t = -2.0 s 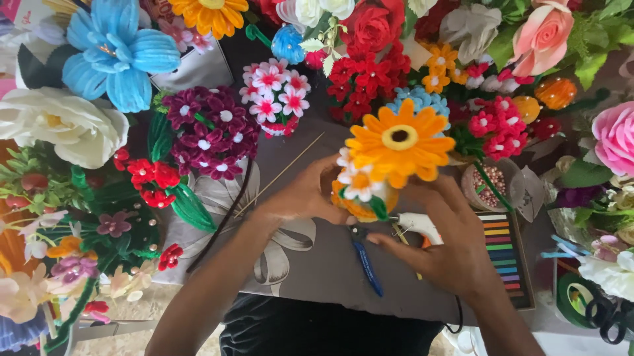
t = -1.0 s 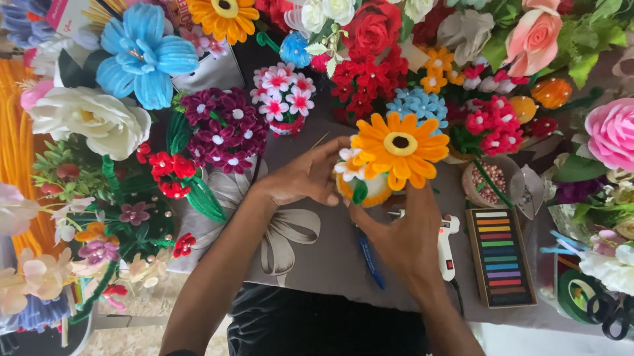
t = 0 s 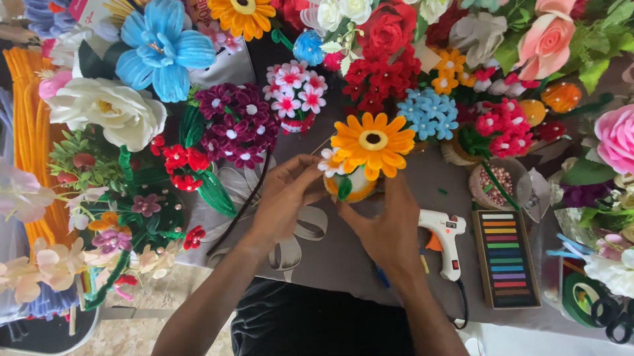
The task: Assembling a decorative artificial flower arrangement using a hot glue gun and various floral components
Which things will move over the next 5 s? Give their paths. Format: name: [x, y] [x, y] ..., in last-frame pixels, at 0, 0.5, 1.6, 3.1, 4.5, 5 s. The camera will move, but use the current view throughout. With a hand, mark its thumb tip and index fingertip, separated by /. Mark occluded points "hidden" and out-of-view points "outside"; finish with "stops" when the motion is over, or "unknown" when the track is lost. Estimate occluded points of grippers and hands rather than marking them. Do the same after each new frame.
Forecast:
small pot with orange daisy: [365, 155] [345, 165] [345, 172] stops
white hot glue gun: [443, 232] [443, 232] [443, 232] [443, 232] [476, 232] [464, 241]
small green pipe-cleaner leaf: hidden [391, 193] [391, 193] [373, 248] [393, 216] [394, 212]
left hand: [331, 164]/[329, 163] [316, 196]/[309, 172] [319, 221]/[297, 205] [368, 254]/[373, 247] [386, 218]/[389, 220] [385, 213]/[389, 220]
right hand: [340, 196]/[371, 161] [324, 204]/[357, 172] [421, 217]/[427, 201] [435, 261]/[452, 254] [461, 252]/[441, 252] [441, 262]/[443, 263]

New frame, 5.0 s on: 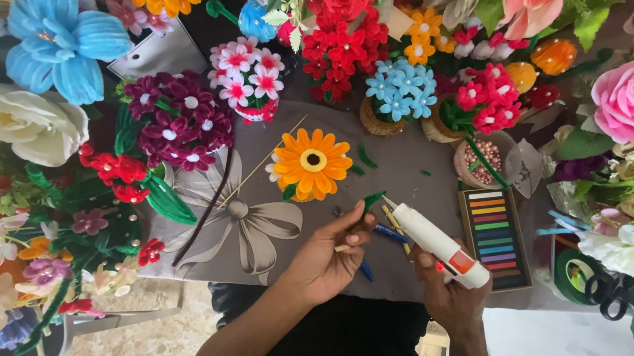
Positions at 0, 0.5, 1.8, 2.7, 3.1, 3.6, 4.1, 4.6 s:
white hot glue gun: [437, 245] [433, 238] [432, 234] [426, 233] [427, 233] [435, 236] stops
left hand: [358, 207]/[362, 213] [358, 204]/[361, 208] [362, 210]/[363, 206] [360, 222]/[365, 212] [363, 220]/[363, 208] [356, 211]/[365, 206] stops

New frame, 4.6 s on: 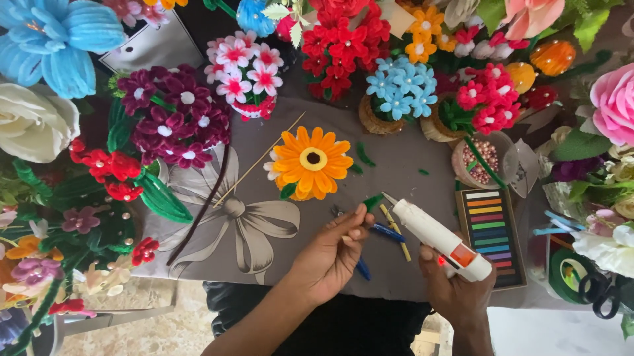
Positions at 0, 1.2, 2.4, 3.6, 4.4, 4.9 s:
white hot glue gun: [439, 238] [430, 238] [409, 205] stops
small green pipe-cleaner leaf: [371, 202] [367, 204] [360, 259] [356, 226] [366, 205] [365, 211]
left hand: [357, 211]/[366, 211] [353, 228]/[364, 214] [363, 274]/[353, 269] [296, 225]/[278, 225] [364, 205]/[369, 204] [365, 202]/[362, 219]
right hand: [424, 248]/[428, 243] [418, 255]/[429, 252] [399, 193]/[406, 250] [372, 229]/[371, 214] [369, 224]/[371, 217] [365, 221]/[363, 214]

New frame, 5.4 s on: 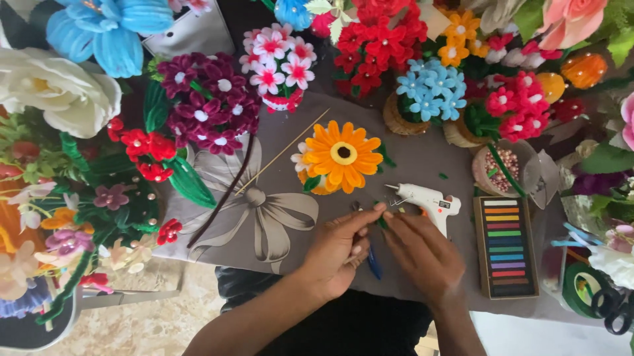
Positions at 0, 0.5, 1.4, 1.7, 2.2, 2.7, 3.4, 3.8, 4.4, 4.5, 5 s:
small pot with orange daisy: [337, 158] [337, 158] [337, 156] [363, 157] [413, 152] [407, 152] stops
small green pipe-cleaner leaf: [381, 218] [384, 206] [366, 193] [385, 197] [388, 188] [392, 181] [387, 185] stops
left hand: [381, 209]/[383, 211] [345, 265]/[355, 282] [343, 194]/[308, 141] [367, 202]/[335, 142] [398, 199]/[370, 136] [392, 197]/[360, 138] [391, 202]/[361, 141] stops
right hand: [386, 231]/[389, 217] [393, 218]/[398, 209] [374, 196]/[374, 194] [385, 188]/[389, 191] [403, 209]/[424, 194] [388, 208]/[402, 187] [393, 200]/[396, 176] [385, 208]/[396, 180] [395, 207]/[398, 182] stops

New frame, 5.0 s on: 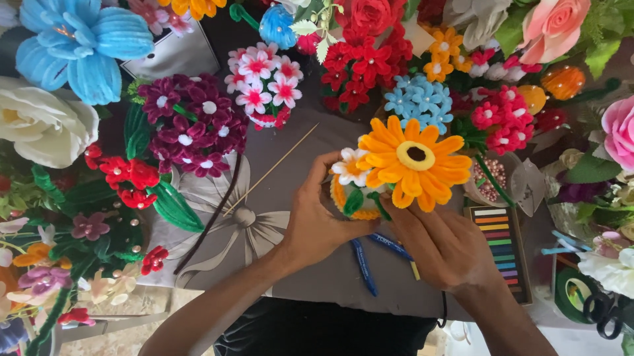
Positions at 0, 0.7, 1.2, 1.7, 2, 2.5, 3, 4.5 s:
right hand: [388, 227]/[390, 203] [385, 225]/[386, 202] [385, 224]/[383, 201] [392, 225]/[380, 201] [387, 224]/[378, 199] [388, 221]/[381, 192] [377, 229]/[379, 193] [373, 227]/[371, 196]

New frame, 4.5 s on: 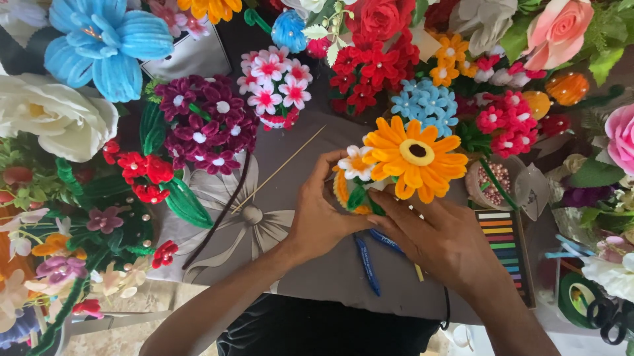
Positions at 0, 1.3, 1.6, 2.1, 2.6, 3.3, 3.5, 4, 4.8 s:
small pot with orange daisy: [397, 165] [396, 163] [396, 161] [393, 158] [393, 160] [386, 156] [367, 154] [338, 179] [345, 178]
small green pipe-cleaner leaf: [375, 205] [377, 201] [377, 199] [371, 197] [372, 197] [371, 195] [359, 192] [322, 209] [325, 202]
left hand: [382, 216]/[354, 157] [382, 215]/[355, 156] [381, 214]/[355, 156] [377, 213]/[352, 156] [379, 215]/[352, 158] [378, 212]/[356, 152] [373, 208]/[356, 151] [333, 224]/[323, 165] [327, 220]/[318, 156]
right hand: [379, 224]/[377, 194] [377, 222]/[386, 195] [385, 218]/[385, 191] [382, 214]/[380, 191] [382, 219]/[377, 191] [378, 224]/[390, 192] [407, 221]/[408, 196] [440, 222]/[432, 231] [395, 184]/[400, 181]

